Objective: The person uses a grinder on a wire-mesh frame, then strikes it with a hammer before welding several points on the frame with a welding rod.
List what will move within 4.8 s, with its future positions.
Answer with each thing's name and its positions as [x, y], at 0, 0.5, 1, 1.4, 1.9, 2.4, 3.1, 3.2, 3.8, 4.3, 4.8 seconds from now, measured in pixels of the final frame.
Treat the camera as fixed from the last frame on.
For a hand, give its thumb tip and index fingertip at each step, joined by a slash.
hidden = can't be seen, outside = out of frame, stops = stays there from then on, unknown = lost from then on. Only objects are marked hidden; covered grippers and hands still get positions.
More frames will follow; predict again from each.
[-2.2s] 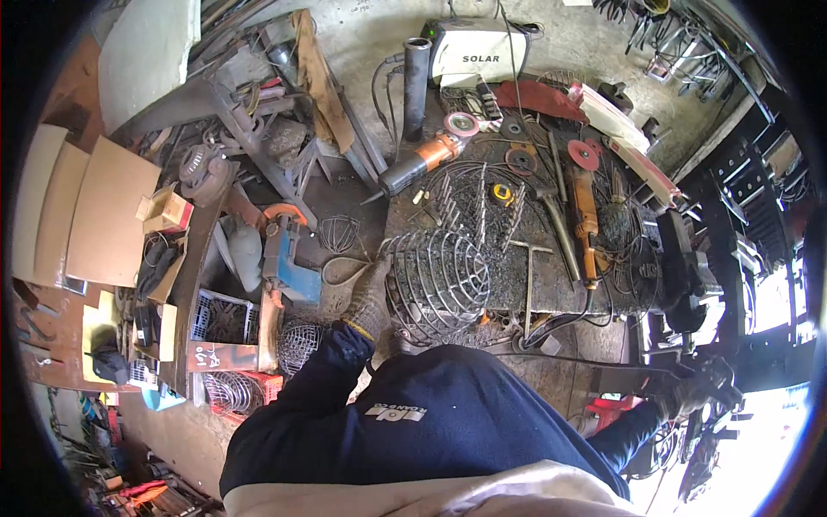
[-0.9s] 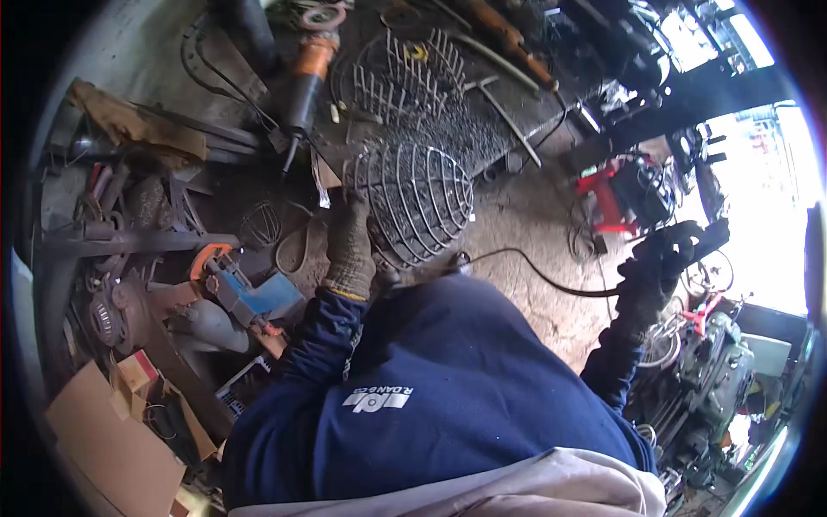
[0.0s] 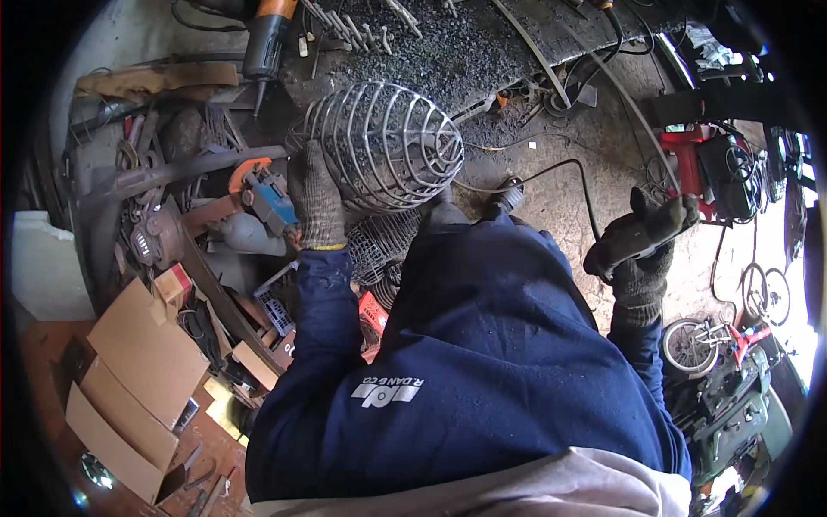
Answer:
welding electrode holder with rod: [642, 233] [591, 239] [581, 242] [596, 234] [585, 212] [586, 209] [587, 213] [587, 216] [569, 206] [602, 209] [570, 208]
left hand: [308, 149]/[312, 145] [303, 130]/[308, 131] [307, 128]/[302, 126] [302, 128]/[302, 129] [311, 126]/[312, 129] [319, 126]/[313, 131] [327, 126]/[324, 130] [330, 125]/[324, 132] [326, 130]/[318, 122] [332, 128]/[316, 121] [335, 130]/[319, 129]
right hand: [611, 246]/[641, 197] [566, 244]/[588, 209] [559, 250]/[584, 213] [568, 253]/[599, 213] [565, 247]/[587, 205] [566, 239]/[586, 201] [559, 240]/[585, 211] [558, 243]/[585, 212] [554, 238]/[569, 209] [579, 231]/[597, 194] [556, 231]/[576, 202]

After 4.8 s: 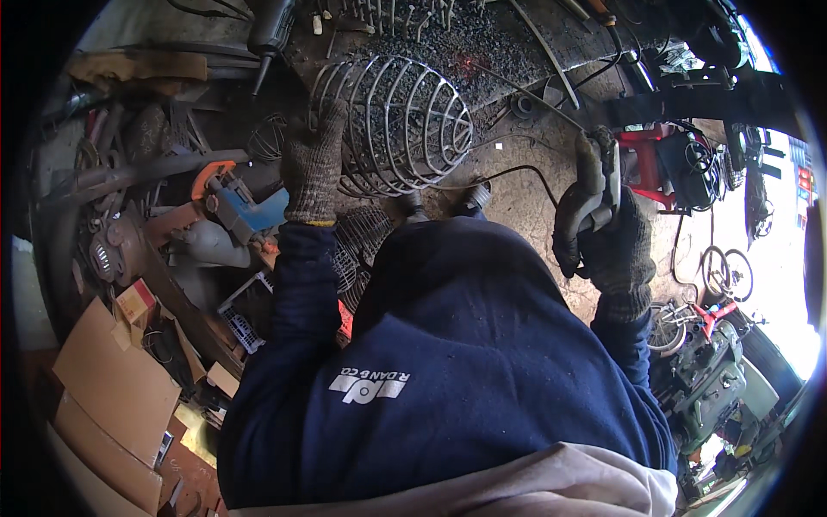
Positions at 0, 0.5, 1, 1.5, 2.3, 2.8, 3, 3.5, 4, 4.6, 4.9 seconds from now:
egg-shaped wire cage frame: [392, 125] [390, 126] [394, 124] [399, 122] [392, 128] [391, 129] [389, 130] [377, 135] [367, 139] [360, 142] [360, 142]
welding electrode holder with rod: [587, 194] [581, 197] [591, 219] [598, 237] [584, 272] [583, 269] [586, 268] [582, 259] [569, 257] stops
left hand: [341, 116]/[317, 116] [332, 117]/[323, 110] [321, 117]/[317, 104] [331, 113]/[323, 90] [333, 119]/[318, 111] [331, 116]/[319, 117] [327, 119]/[318, 117] [302, 122]/[306, 126] [299, 120]/[294, 123] [294, 138]/[285, 125] [282, 156]/[280, 136]
right hand: [576, 214]/[591, 189] [572, 219]/[586, 193] [579, 226]/[585, 206] [582, 233]/[597, 206] [558, 267]/[570, 245] [558, 265]/[569, 242] [564, 254]/[569, 239] [557, 247]/[555, 233] [547, 244]/[540, 236] [539, 254]/[538, 235] [543, 245]/[545, 224]

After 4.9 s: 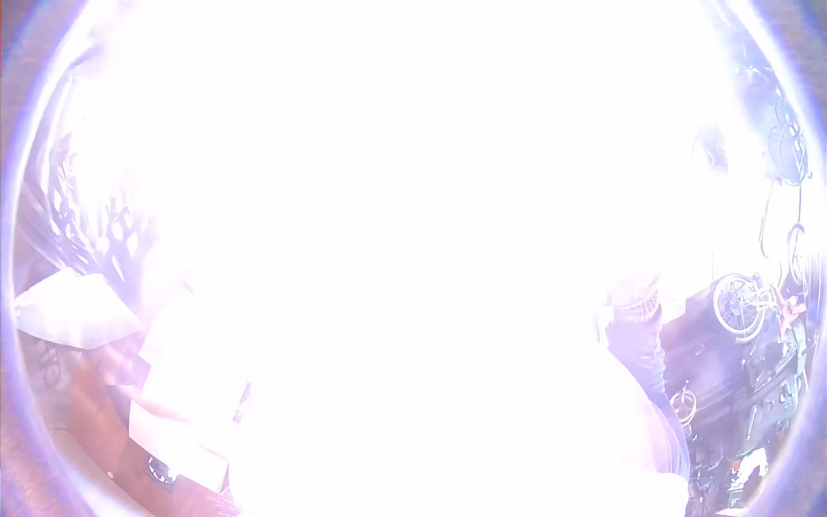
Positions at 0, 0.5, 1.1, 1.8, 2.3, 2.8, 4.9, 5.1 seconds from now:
left hand: [287, 160]/[285, 137] [293, 148]/[274, 133] [309, 142]/[281, 123] [289, 132]/[288, 122] [291, 138]/[287, 128] [313, 138]/[293, 129] [306, 126]/[296, 121] [290, 128]/[304, 120]
right hand: [593, 231]/[596, 205] [600, 237]/[612, 208] [598, 243]/[620, 195] [576, 250]/[590, 213] [587, 236]/[588, 210] [586, 240]/[592, 217] [595, 236]/[601, 209] [589, 255]/[599, 205]

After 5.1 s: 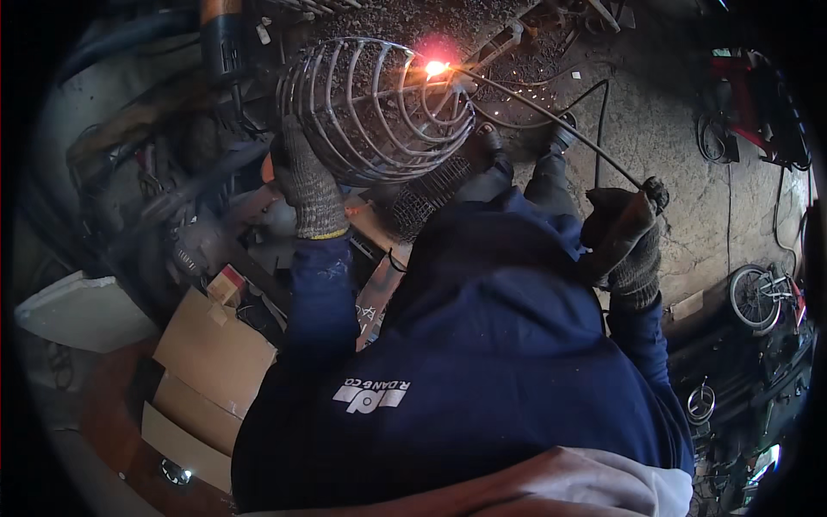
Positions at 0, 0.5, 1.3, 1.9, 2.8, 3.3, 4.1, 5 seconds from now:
egg-shaped wire cage frame: [376, 110] [378, 106] [355, 94] [390, 57] [383, 65] [342, 56] [342, 44] [342, 44]
welding electrode holder with rod: [625, 231] [642, 217] [685, 182] [680, 168] [674, 171] [669, 170] [686, 185] [694, 157]
left hand: [284, 126]/[300, 119] [297, 120]/[302, 116] [248, 131]/[269, 116] [294, 59]/[308, 68] [314, 82]/[306, 83] [275, 60]/[267, 46] [303, 228]/[321, 158] [632, 398]/[700, 365]
right hand: [591, 236]/[600, 186] [607, 209]/[612, 189] [644, 171]/[649, 140] [647, 164]/[647, 132] [644, 194]/[644, 132] [633, 184]/[639, 135] [647, 200]/[650, 142] [656, 167]/[663, 128]

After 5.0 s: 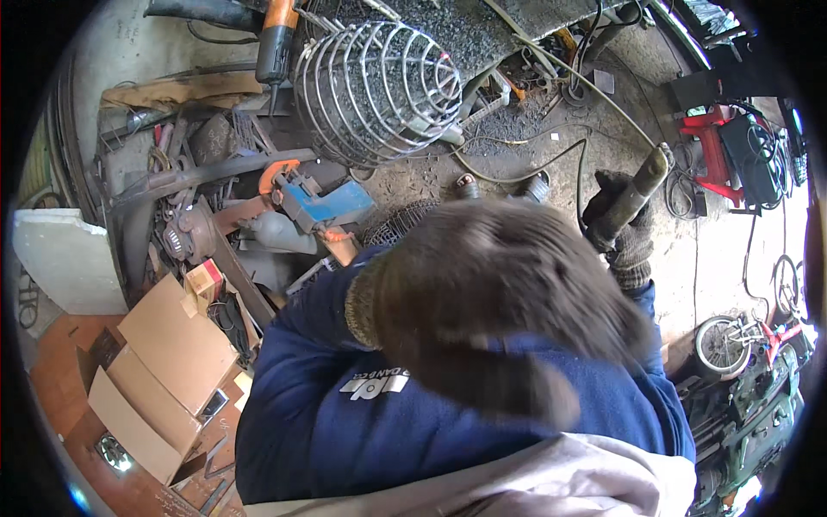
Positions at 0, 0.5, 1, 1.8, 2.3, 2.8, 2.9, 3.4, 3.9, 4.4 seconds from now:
egg-shaped wire cage frame: [377, 93] [375, 91] [377, 94] [372, 126] [401, 153] [402, 142] [402, 143] [393, 157] [399, 161] [407, 140]
welding electrode holder with rod: [631, 198] [609, 174] [585, 184] [639, 146] [628, 157] [616, 180] [614, 183] [619, 192] [619, 187] [606, 189]
left hand: [542, 324]/[590, 288] [314, 99]/[288, 97] [308, 86]/[308, 89] [275, 129]/[302, 115] [314, 165]/[337, 154] [323, 147]/[344, 141] [324, 152]/[344, 144] [371, 177]/[349, 167] [373, 186]/[347, 173] [335, 149]/[342, 138]
right hand: [594, 206]/[607, 177] [581, 189]/[584, 152] [557, 177]/[563, 161] [603, 138]/[596, 123] [593, 157]/[587, 141] [578, 179]/[580, 162] [577, 177]/[576, 167] [584, 178]/[577, 177] [578, 193]/[576, 174] [577, 183]/[570, 175]

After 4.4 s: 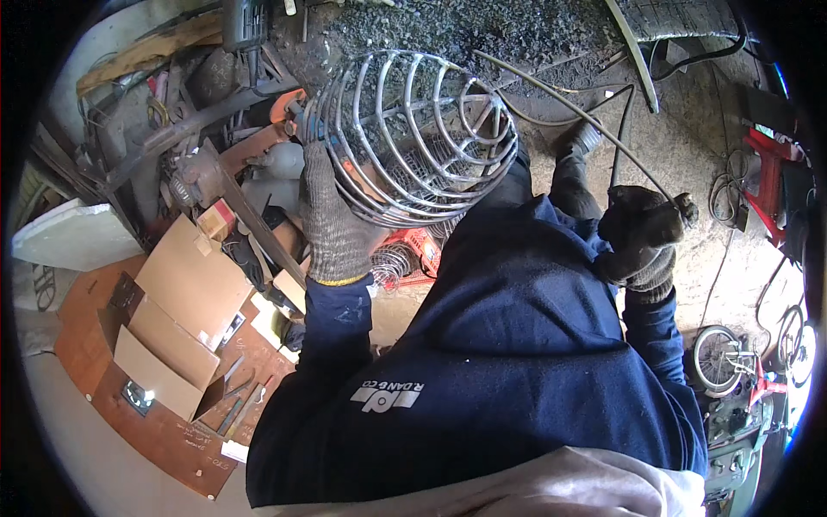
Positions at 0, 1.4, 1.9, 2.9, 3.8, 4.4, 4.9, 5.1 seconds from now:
welding electrode holder with rod: [647, 237] [623, 234] [620, 236] [641, 217] [616, 241] [613, 241] [623, 231] [640, 228]
right hand: [617, 218]/[612, 200] [607, 204]/[596, 191] [599, 215]/[603, 190] [620, 202]/[611, 178] [602, 225]/[609, 195] [596, 226]/[602, 193] [595, 220]/[602, 191] [615, 197]/[618, 180]

